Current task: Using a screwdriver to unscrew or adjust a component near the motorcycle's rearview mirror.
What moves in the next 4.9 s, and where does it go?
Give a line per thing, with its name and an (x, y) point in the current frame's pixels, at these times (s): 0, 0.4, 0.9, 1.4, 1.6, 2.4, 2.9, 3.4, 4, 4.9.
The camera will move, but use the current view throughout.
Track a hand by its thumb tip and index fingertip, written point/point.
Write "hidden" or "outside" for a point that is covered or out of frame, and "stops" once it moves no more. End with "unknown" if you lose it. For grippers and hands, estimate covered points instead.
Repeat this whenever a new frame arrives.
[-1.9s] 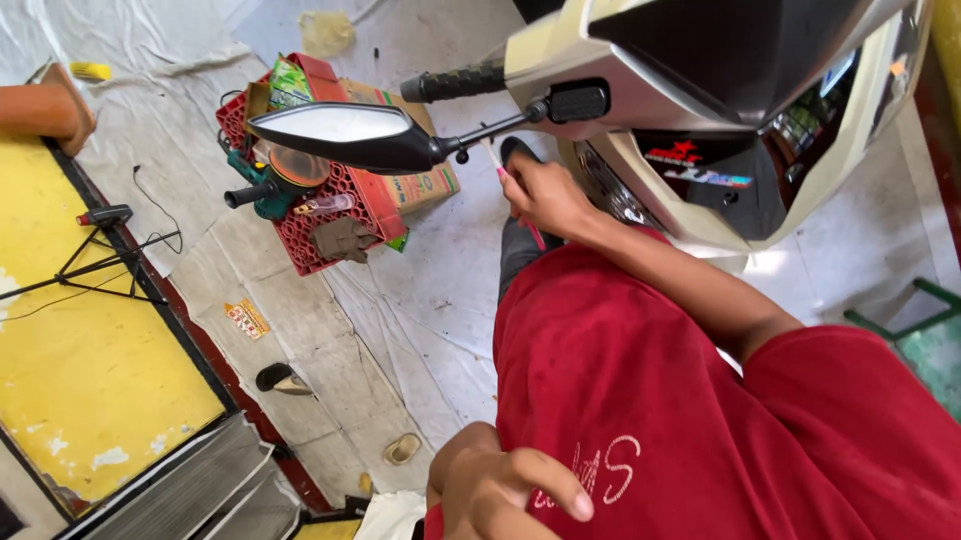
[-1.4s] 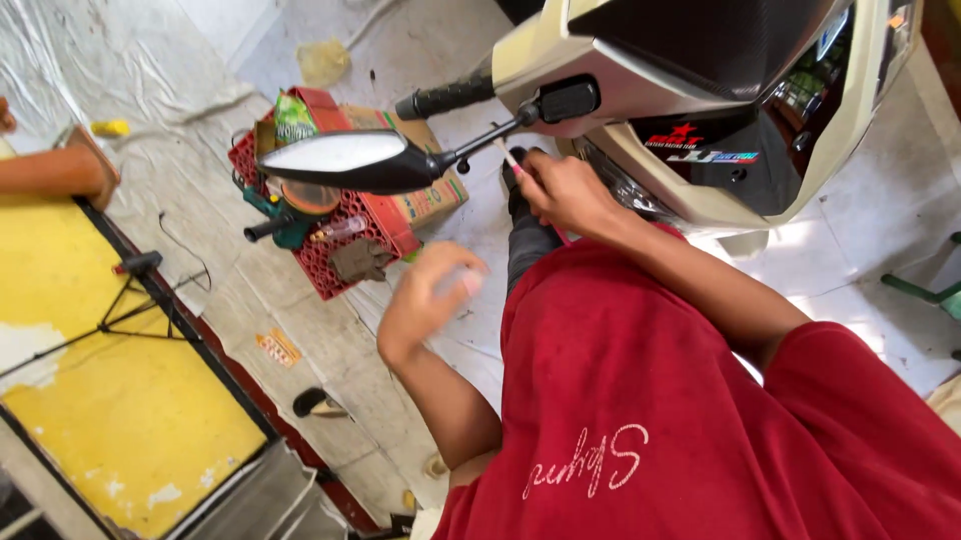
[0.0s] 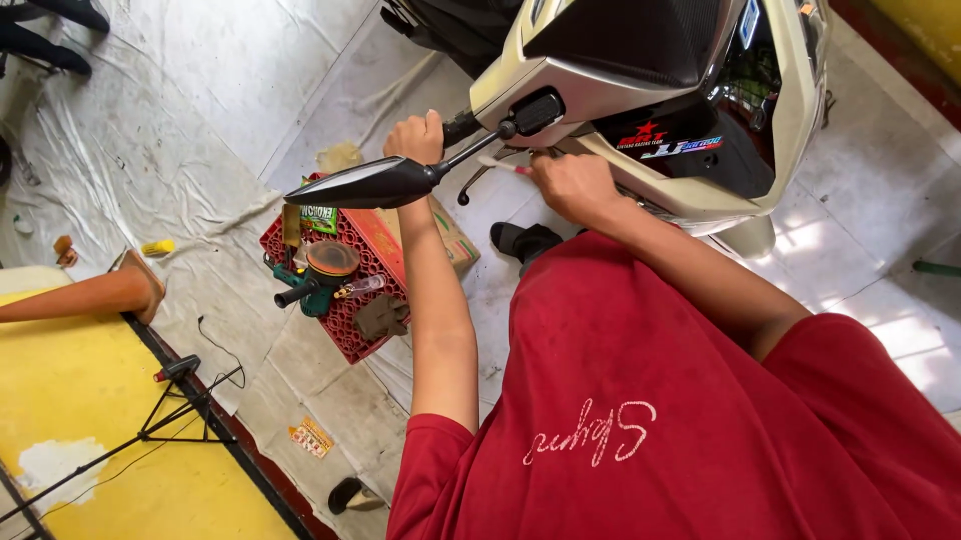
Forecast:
pink and white toothbrush: (527, 171) (532, 162) (515, 172) (510, 172) (537, 154) (540, 157) (559, 154) (556, 149) (532, 158) (532, 170)
right hand: (530, 174)/(545, 171) (534, 167)/(550, 167) (515, 176)/(535, 177) (515, 172)/(532, 171) (544, 154)/(556, 157) (552, 166)/(568, 158) (578, 167)/(573, 145) (568, 154)/(582, 150) (543, 163)/(562, 162) (545, 174)/(567, 177)

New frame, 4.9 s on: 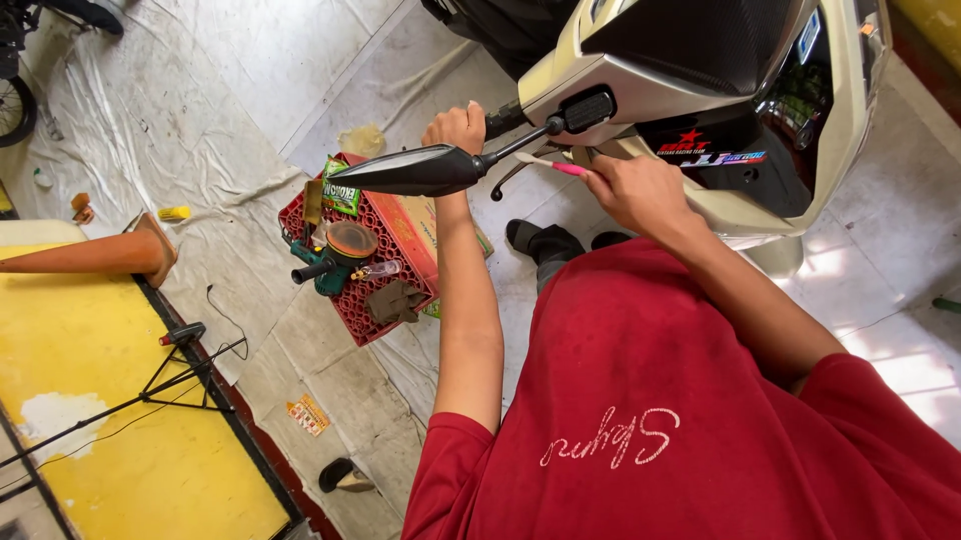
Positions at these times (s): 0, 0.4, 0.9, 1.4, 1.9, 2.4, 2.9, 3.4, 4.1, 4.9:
pink and white toothbrush: (569, 170) (578, 168) (568, 171) (553, 184) (538, 194) (545, 197) (562, 191) (581, 183) (565, 192) (544, 225)
left hand: (471, 103)/(468, 133) (473, 99)/(468, 129) (472, 103)/(471, 133) (476, 105)/(473, 135) (482, 117)/(478, 113) (482, 107)/(475, 136) (478, 108)/(475, 135) (473, 114)/(475, 142) (575, 196)/(594, 192) (549, 231)/(559, 238)
right hand: (583, 176)/(603, 181) (590, 176)/(606, 179) (583, 180)/(594, 175) (567, 191)/(576, 185) (552, 199)/(563, 197) (557, 203)/(570, 202) (577, 196)/(596, 198) (595, 191)/(614, 194) (585, 210)/(585, 210) (625, 100)/(634, 92)

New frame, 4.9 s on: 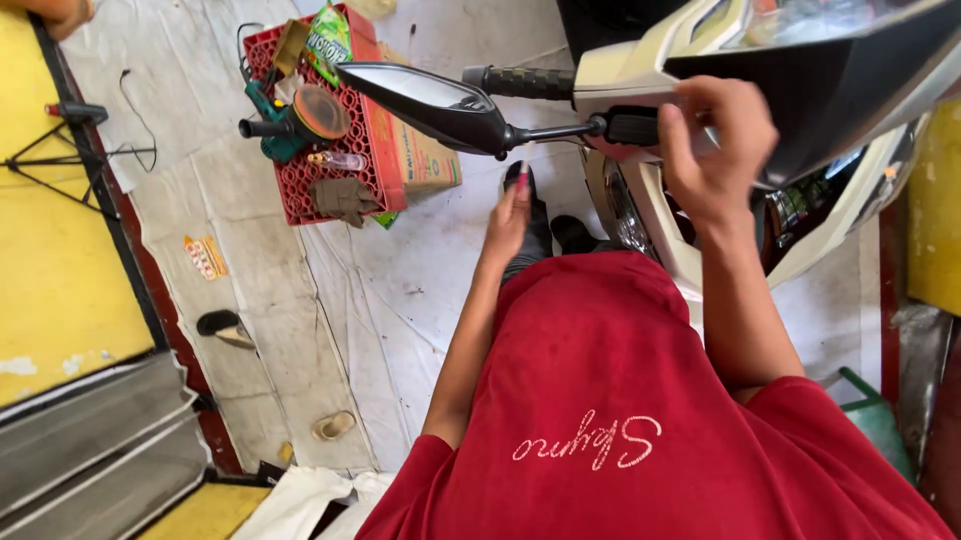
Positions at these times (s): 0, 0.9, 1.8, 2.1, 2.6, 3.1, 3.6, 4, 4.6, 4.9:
pink and white toothbrush: (522, 181) (545, 164) (564, 170) (526, 174) (530, 171) (528, 173) (529, 174) (528, 168) (540, 165) (534, 187)
left hand: (525, 191)/(532, 200) (546, 172)/(550, 185) (563, 179)/(563, 190) (530, 182)/(536, 196) (533, 178)/(542, 186) (530, 181)/(536, 189) (532, 183)/(538, 190) (531, 177)/(536, 182) (542, 172)/(546, 176) (534, 198)/(532, 194)
right hand: (670, 104)/(683, 100) (776, 203)/(814, 169) (799, 253)/(828, 228) (800, 271)/(827, 250) (775, 279)/(800, 263) (768, 283)/(790, 270) (752, 274)/(775, 264) (749, 281)/(771, 272) (579, 143)/(604, 135) (507, 67)/(536, 58)

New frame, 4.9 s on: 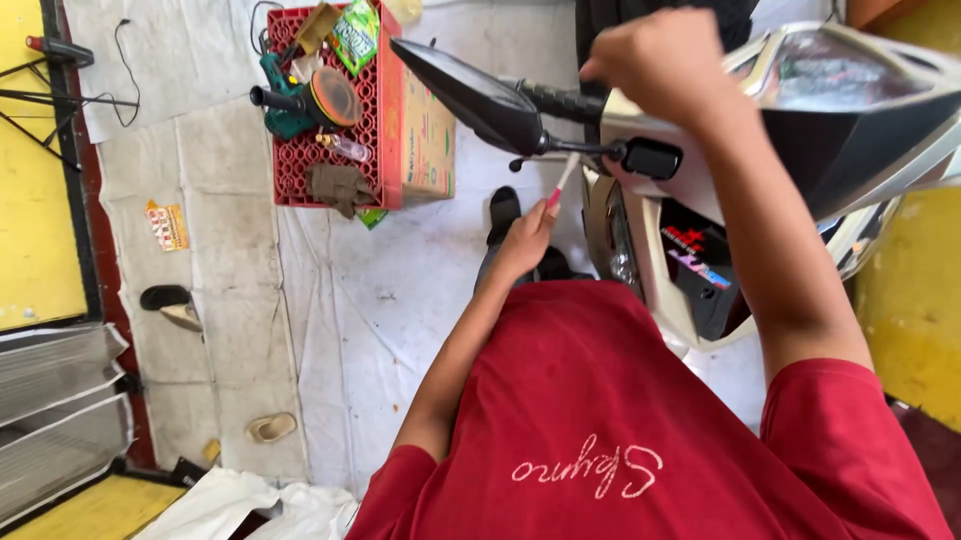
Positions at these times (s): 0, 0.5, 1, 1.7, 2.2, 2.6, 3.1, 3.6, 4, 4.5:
pink and white toothbrush: (554, 198) (550, 195) (521, 193) (543, 189) (538, 193) (537, 184) (506, 186) (517, 186) (509, 183) (565, 192)
left hand: (554, 208)/(549, 204) (542, 206)/(545, 202) (527, 200)/(534, 209) (537, 202)/(544, 202) (535, 201)/(542, 197) (540, 196)/(548, 204) (514, 189)/(521, 199) (521, 192)/(530, 200) (514, 191)/(522, 190) (559, 200)/(570, 205)
right hand: (584, 71)/(613, 70) (517, 97)/(513, 69) (526, 87)/(510, 59) (535, 91)/(484, 41) (545, 86)/(501, 45) (541, 83)/(513, 58) (536, 78)/(509, 54) (521, 73)/(512, 56) (524, 73)/(511, 55) (528, 73)/(505, 52)

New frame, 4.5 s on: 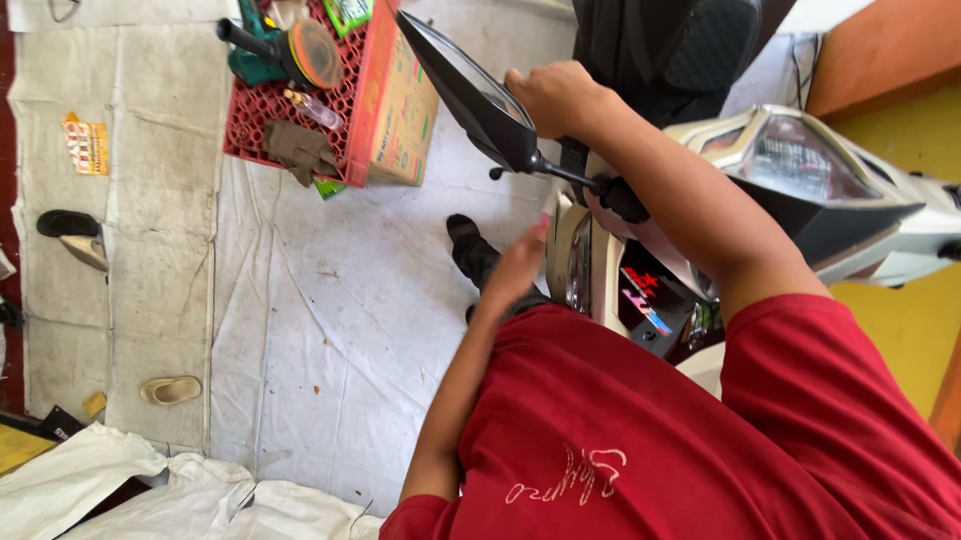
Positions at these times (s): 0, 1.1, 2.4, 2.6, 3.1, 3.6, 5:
pink and white toothbrush: (545, 220) (542, 210) (552, 220) (503, 212) (552, 228) (522, 213) (529, 216)
left hand: (540, 228)/(545, 233) (538, 232)/(545, 220) (542, 236)/(549, 229) (511, 223)/(519, 225) (546, 237)/(546, 230) (526, 226)/(528, 218) (528, 222)/(529, 227)

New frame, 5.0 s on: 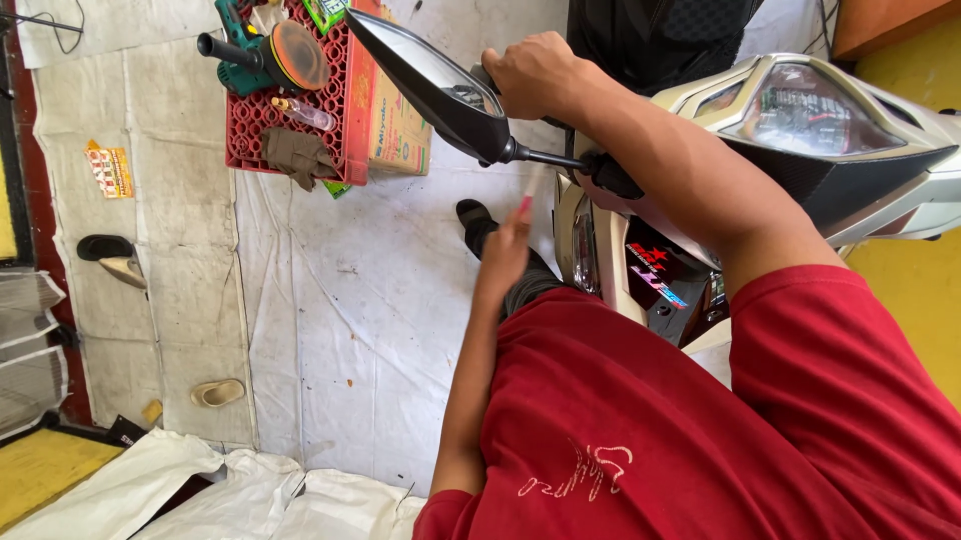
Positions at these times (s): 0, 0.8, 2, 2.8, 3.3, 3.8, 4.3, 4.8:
pink and white toothbrush: (526, 206) (505, 206) (498, 207) (492, 202) (498, 201) (521, 201) (528, 201) (516, 204)
left hand: (525, 213)/(528, 216) (505, 216)/(508, 210) (502, 214)/(505, 212) (491, 207)/(497, 202) (502, 209)/(505, 206) (517, 215)/(520, 205) (527, 212)/(529, 213) (517, 209)/(521, 208)
right hand: (508, 87)/(504, 65) (499, 92)/(506, 71) (499, 93)/(505, 70) (512, 96)/(494, 68) (508, 96)/(485, 63) (510, 88)/(486, 61) (500, 91)/(502, 75) (492, 107)/(506, 80)

